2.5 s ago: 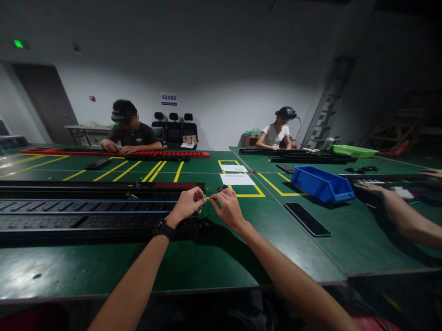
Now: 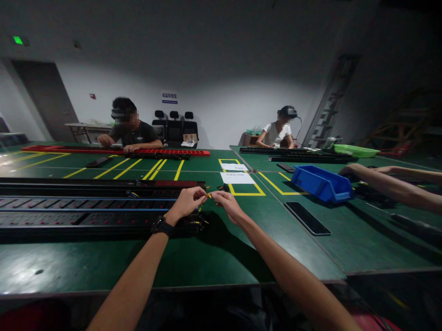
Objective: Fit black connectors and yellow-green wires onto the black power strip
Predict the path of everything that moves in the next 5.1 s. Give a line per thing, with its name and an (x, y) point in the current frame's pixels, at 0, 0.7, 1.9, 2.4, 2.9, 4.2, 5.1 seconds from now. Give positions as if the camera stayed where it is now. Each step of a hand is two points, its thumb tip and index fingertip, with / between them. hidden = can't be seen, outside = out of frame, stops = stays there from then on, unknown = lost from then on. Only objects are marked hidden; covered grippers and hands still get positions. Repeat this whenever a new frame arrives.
black plastic end cap: hidden hidden hidden hidden hidden (222, 207) (209, 208)
left hand: (208, 198)/(207, 199) (206, 196)/(205, 195) (199, 200)/(196, 203) (199, 204)/(199, 207) (194, 198)/(199, 200) (202, 204)/(200, 205) (200, 204)/(200, 206)
right hand: (211, 195)/(208, 196) (210, 198)/(204, 193) (212, 196)/(211, 200) (213, 198)/(211, 201) (236, 189)/(235, 191) (225, 202)/(226, 203) (212, 214)/(204, 207)

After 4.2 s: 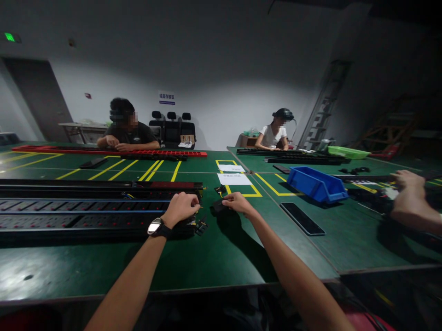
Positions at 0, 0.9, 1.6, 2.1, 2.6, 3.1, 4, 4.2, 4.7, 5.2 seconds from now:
short yellow-green wire: (221, 193) (221, 193) (219, 192) (220, 189) (225, 192) (230, 195) (211, 189) (201, 196) (202, 197) (203, 192)
black plastic end cap: (219, 208) (206, 209) hidden hidden hidden hidden hidden hidden hidden hidden
left hand: (199, 205)/(197, 206) (197, 205)/(197, 207) (195, 195)/(192, 201) (193, 196)/(190, 201) (193, 196)/(191, 201) (193, 196)/(191, 201) (197, 193)/(196, 199) (199, 191)/(200, 195) (199, 191)/(199, 192) (201, 195)/(202, 196)
right hand: (222, 203)/(223, 204) (209, 216)/(201, 208) (222, 201)/(216, 194) (220, 191)/(221, 189) (219, 193)/(218, 194) (233, 197)/(232, 198) (215, 191)/(213, 193) (205, 199)/(202, 200) (208, 200)/(206, 200) (210, 195)/(207, 196)

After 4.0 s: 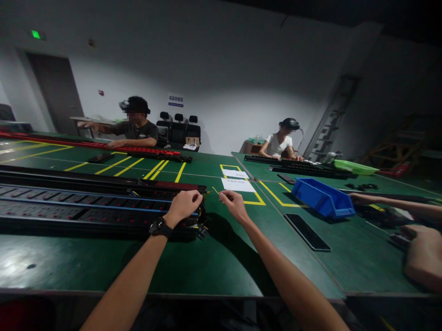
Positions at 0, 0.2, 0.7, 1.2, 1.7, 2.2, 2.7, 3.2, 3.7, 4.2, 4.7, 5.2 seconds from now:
short yellow-green wire: (216, 192) (206, 199) (207, 200) (209, 195) stops
left hand: (201, 195)/(200, 201) (204, 194)/(205, 198) (204, 193)/(203, 195) (206, 197)/(206, 199) (208, 201)/(211, 201) (208, 199)/(209, 199) (202, 197)/(201, 200) (197, 197)/(195, 200) stops
right hand: (219, 195)/(217, 197) (209, 203)/(206, 203) (212, 204)/(209, 203) (215, 199)/(212, 200) (213, 198)/(214, 192) (209, 201)/(208, 204) (214, 195)/(214, 200) (212, 196)/(212, 199) (217, 193)/(217, 191) (226, 197)/(226, 193) (226, 193)/(225, 195) (217, 193)/(216, 195)

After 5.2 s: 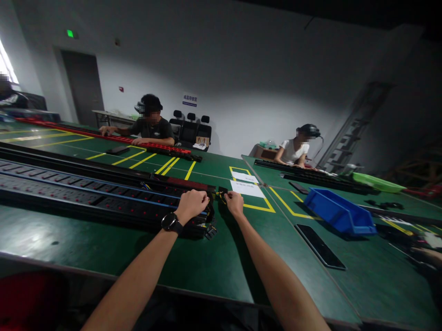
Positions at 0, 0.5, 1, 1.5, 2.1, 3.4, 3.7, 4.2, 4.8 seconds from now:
black connector with metal contacts: (211, 232) (211, 232) (211, 232) (211, 232) (221, 228) (254, 206) stops
right hand: (226, 194)/(225, 196) (225, 195)/(224, 197) (220, 197)/(220, 195) (227, 207)/(225, 208) (225, 227)/(224, 226) (230, 199)/(229, 202) (234, 203)/(233, 205) (222, 204)/(219, 200) (225, 202)/(222, 204)

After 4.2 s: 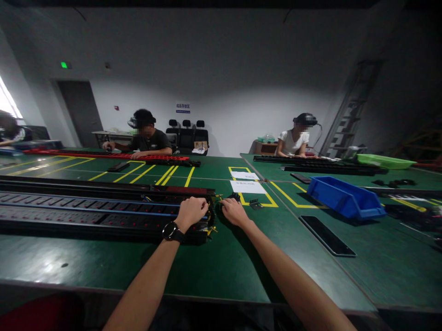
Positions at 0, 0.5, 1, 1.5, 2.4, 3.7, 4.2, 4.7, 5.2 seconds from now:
black plastic end cap: hidden hidden hidden hidden (241, 205) (232, 210) stops
left hand: (206, 204)/(203, 209) (206, 204)/(203, 209) (206, 204)/(203, 209) (206, 204)/(203, 208) (207, 205)/(204, 209) (210, 214)/(210, 215) (209, 213)/(209, 214) stops

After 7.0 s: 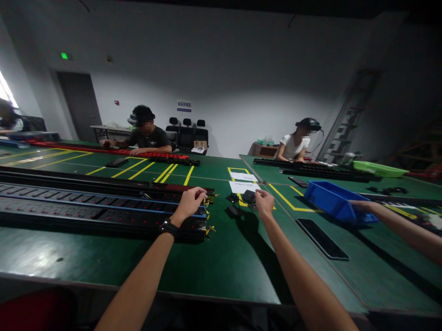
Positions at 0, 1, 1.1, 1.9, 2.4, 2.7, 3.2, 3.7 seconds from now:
black connector block with wire: (233, 211) (233, 211) (233, 211) (223, 214) (217, 215) (213, 218) (240, 209) (246, 211)
left hand: (205, 193)/(207, 195) (209, 193)/(209, 193) (209, 193)/(209, 193) (216, 201)/(215, 201) (208, 195)/(208, 195) (208, 196)/(209, 197) stops

